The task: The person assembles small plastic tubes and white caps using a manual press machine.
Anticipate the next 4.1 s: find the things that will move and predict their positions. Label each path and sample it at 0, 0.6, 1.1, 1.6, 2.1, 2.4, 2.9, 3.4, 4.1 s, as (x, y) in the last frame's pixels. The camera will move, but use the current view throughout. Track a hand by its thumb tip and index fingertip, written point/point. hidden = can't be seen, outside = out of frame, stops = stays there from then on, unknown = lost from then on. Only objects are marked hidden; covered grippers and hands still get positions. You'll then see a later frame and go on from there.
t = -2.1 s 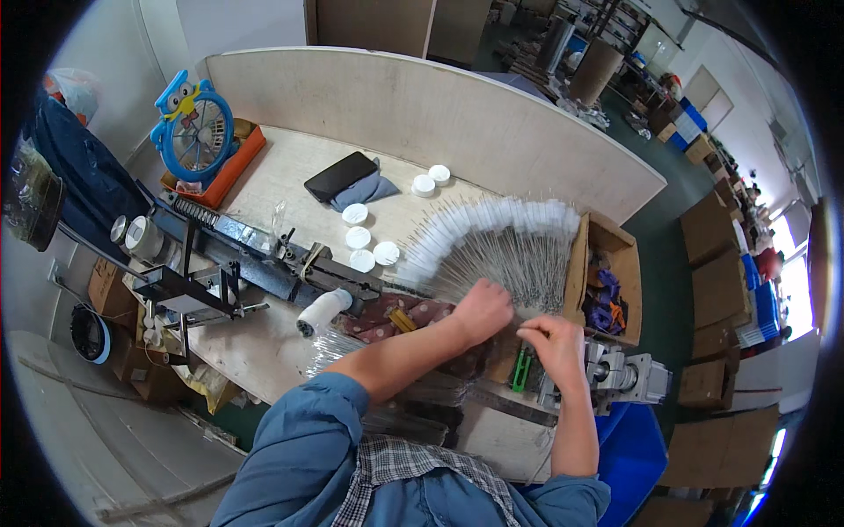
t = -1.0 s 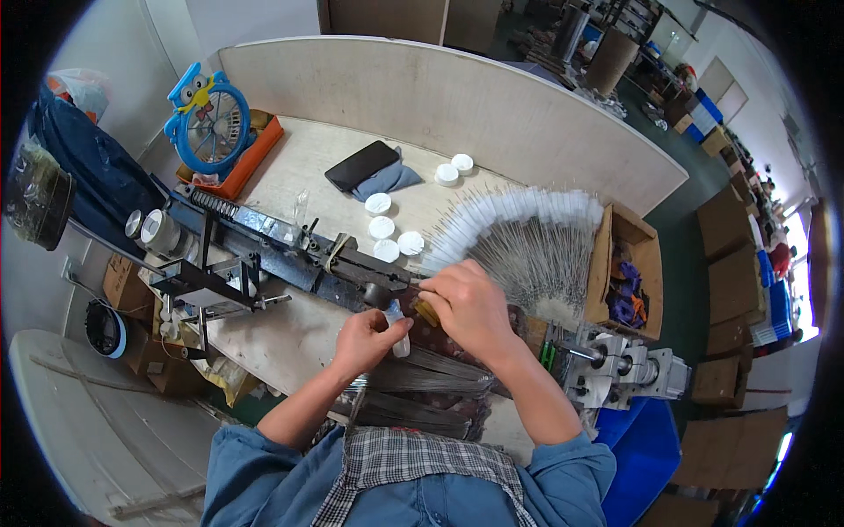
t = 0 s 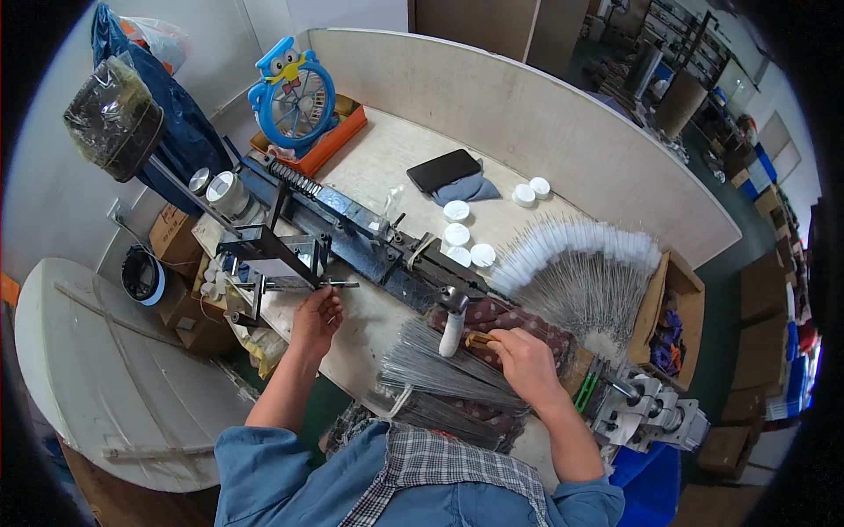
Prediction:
yellow brass bristle clip: (480, 340) (537, 332) (507, 296) (506, 311) (512, 305) (507, 307) stops
wire brush with white bristles: hidden (541, 329) (515, 303) (508, 303) (522, 305) (517, 306) (513, 308) stops
left hand: (323, 286)/(331, 292) (518, 330)/(524, 332) (488, 309)/(494, 313) (481, 297)/(501, 314) (487, 308)/(493, 313) (497, 311)/(497, 308) (487, 307)/(496, 310) (491, 308)/(492, 309) (496, 311)/(498, 303)
right hand: (496, 347)/(496, 336) (550, 342)/(551, 329) (519, 308)/(524, 302) (510, 315)/(515, 304) (507, 323)/(510, 302) (516, 327)/(517, 307) (508, 325)/(512, 303) (506, 325)/(515, 300) (514, 326)/(520, 310)

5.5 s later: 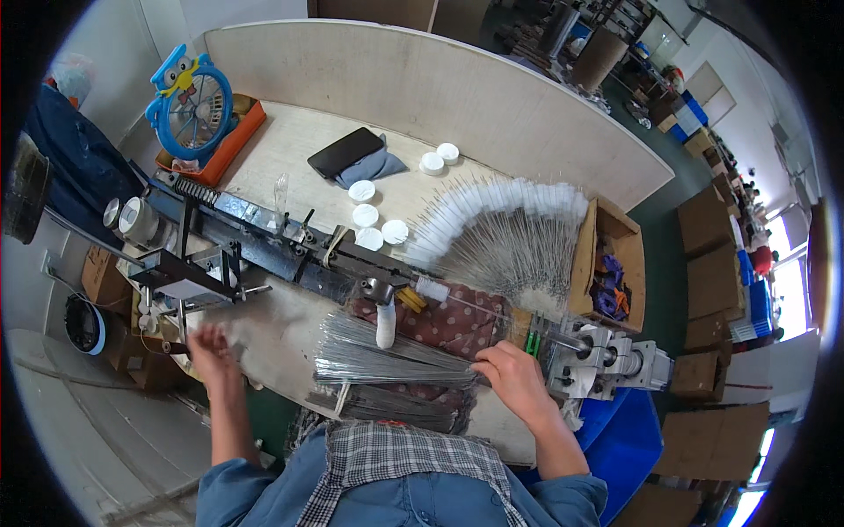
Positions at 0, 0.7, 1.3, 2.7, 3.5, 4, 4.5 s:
white lever handle: (385, 324) (338, 300) (331, 297) (344, 302) (367, 308) (374, 320) (374, 320)
yellow brass bristle clip: (410, 299) (410, 299) (410, 299) (410, 299) (404, 313) (401, 321) (454, 299)
left hand: (194, 327)/(204, 324) (351, 307)/(379, 333) (513, 315)/(516, 308) (351, 294)/(371, 302) (383, 322)/(372, 311) (238, 297)/(247, 302) (278, 305)/(282, 308)
right hand: (480, 366)/(480, 360) (512, 369)/(506, 356) (548, 306)/(549, 297) (404, 284)/(406, 278) (416, 310)/(415, 299) (416, 325)/(417, 314) (470, 309)/(469, 294)

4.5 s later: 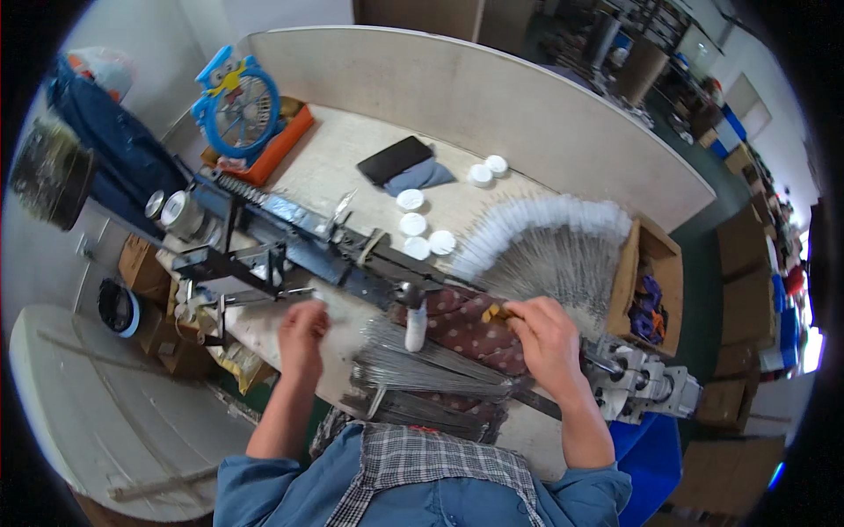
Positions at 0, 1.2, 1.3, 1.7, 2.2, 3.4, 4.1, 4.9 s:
yellow brass bristle clip: (496, 314) (470, 303) (469, 304) (466, 302) (471, 297) (464, 292) (460, 289) (467, 294)
wire brush with white bristles: (318, 296) (461, 293) (460, 296) (466, 295) (464, 296) (462, 296) (457, 293) (466, 298)
left hand: (319, 307)/(323, 309) (449, 301)/(460, 314) (443, 296)/(463, 311) (431, 290)/(452, 292) (461, 302)/(461, 298) (456, 301)/(458, 297) stops
right hand: (512, 325)/(511, 310) (479, 301)/(480, 293) (477, 302)/(477, 292) (461, 310)/(469, 285) (483, 317)/(481, 297) (477, 316)/(478, 298) (468, 313)/(467, 293) (475, 316)/(479, 296)

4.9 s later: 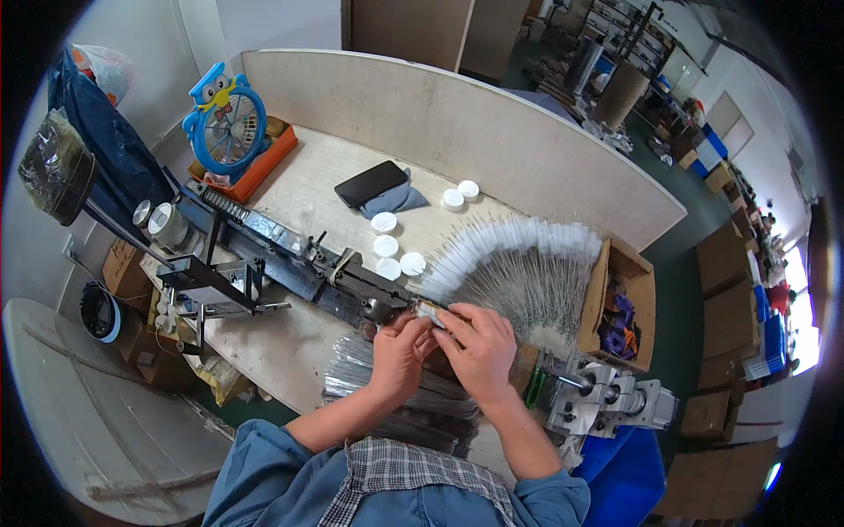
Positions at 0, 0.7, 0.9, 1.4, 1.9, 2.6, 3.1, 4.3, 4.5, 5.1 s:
white lever handle: hidden hidden hidden (393, 344) (393, 344) (358, 321) (348, 318) (369, 329) (395, 349) (414, 355)
yellow brass bristle clip: (433, 311) (429, 314) (433, 319) (424, 332) (424, 332) (424, 332) (424, 332) hidden hidden hidden
wire brush with white bristles: (429, 312) (428, 315) (441, 317) (441, 317) (441, 317) (441, 317) (435, 328) hidden hidden hidden
left hand: (421, 319)/(424, 316) (423, 321)/(428, 316) (401, 313)/(424, 314) (315, 330)/(321, 320) (188, 328)/(199, 332) (356, 304)/(386, 330) (534, 371)/(548, 353) (365, 306)/(386, 325) (401, 340)/(377, 354) (407, 335)/(401, 353)
right hand: (441, 332)/(444, 312) (461, 343)/(465, 332) (464, 346)/(470, 336) (466, 392)/(469, 385) (476, 391)/(483, 388) (508, 404)/(503, 391) (564, 337)/(567, 322) (411, 311)/(416, 307) stops

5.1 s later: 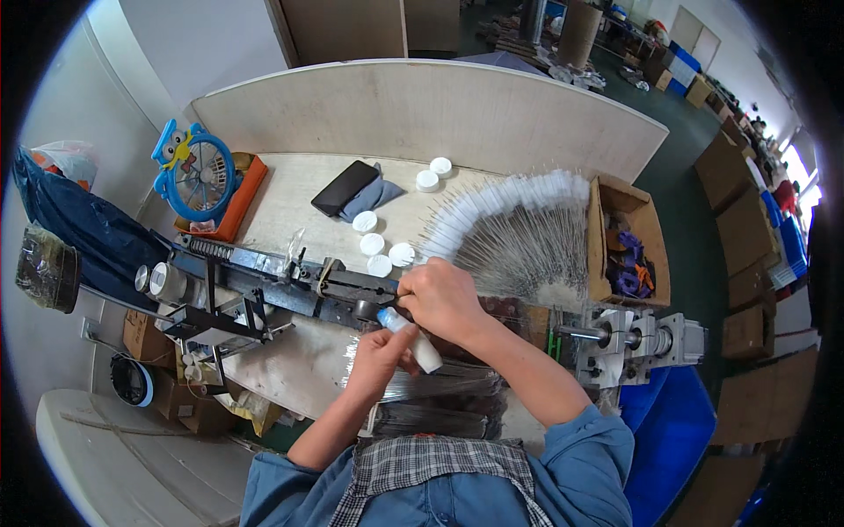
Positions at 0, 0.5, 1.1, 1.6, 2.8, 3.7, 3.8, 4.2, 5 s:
white lever handle: (418, 345) (392, 330) (387, 338) (387, 338) hidden hidden hidden hidden hidden
yellow brass bristle clip: hidden hidden (423, 317) (436, 333) (433, 300) (427, 292) stops
left hand: (408, 327)/(408, 346) (410, 332)/(406, 340) (275, 332)/(291, 337) (280, 337)/(287, 338) (413, 306)/(425, 312) (406, 307)/(418, 307) (408, 309)/(415, 309) (414, 309)/(420, 305) (414, 307)/(420, 300)
right hand: (404, 301)/(407, 297) (419, 304)/(418, 294) (430, 328)/(428, 313) (443, 337)/(446, 321) (435, 301)/(437, 292) (430, 313)/(425, 297) (432, 315)/(425, 298) (430, 318)/(419, 296) (434, 315)/(427, 296)

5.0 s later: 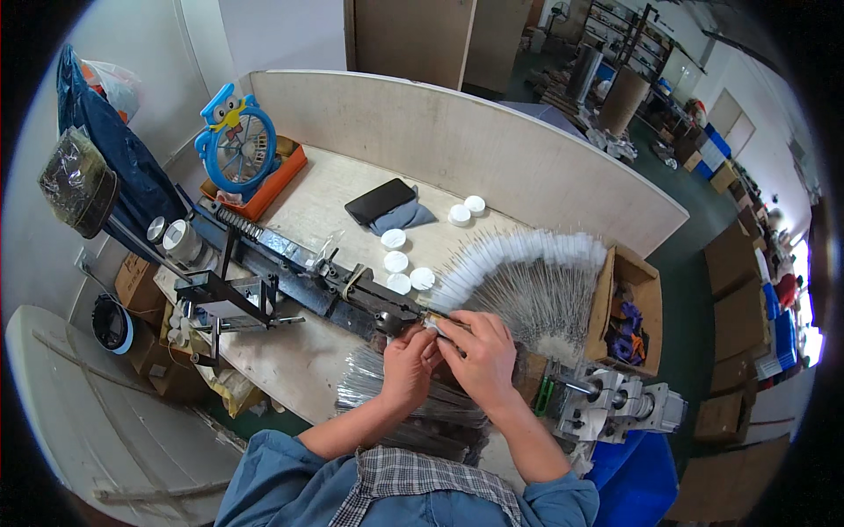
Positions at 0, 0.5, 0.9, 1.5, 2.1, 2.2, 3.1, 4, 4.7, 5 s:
white lever handle: (398, 355) (398, 355) (398, 355) (398, 355) (398, 355) (398, 355) (398, 355) (398, 355) (409, 369) (397, 342)
yellow brass bristle clip: (442, 320) (439, 320) (444, 322) (443, 323) (440, 322) (440, 321) (433, 333) (433, 344) stops
left hand: (428, 330)/(434, 324) (419, 326)/(432, 326) (430, 330)/(431, 325) (436, 332)/(436, 320) (430, 329)/(433, 326) (431, 329)/(433, 327) (402, 324)/(429, 325) (228, 346)/(240, 346) (420, 350)/(419, 346) (382, 320)/(434, 340)
right hand: (446, 341)/(446, 322) (437, 338)/(442, 313) (450, 343)/(453, 325) (454, 343)/(455, 327) (451, 348)/(454, 326) (449, 348)/(452, 327) (480, 367)/(483, 356) (494, 407)/(494, 401) (498, 412)/(495, 403) (522, 419)/(516, 404)

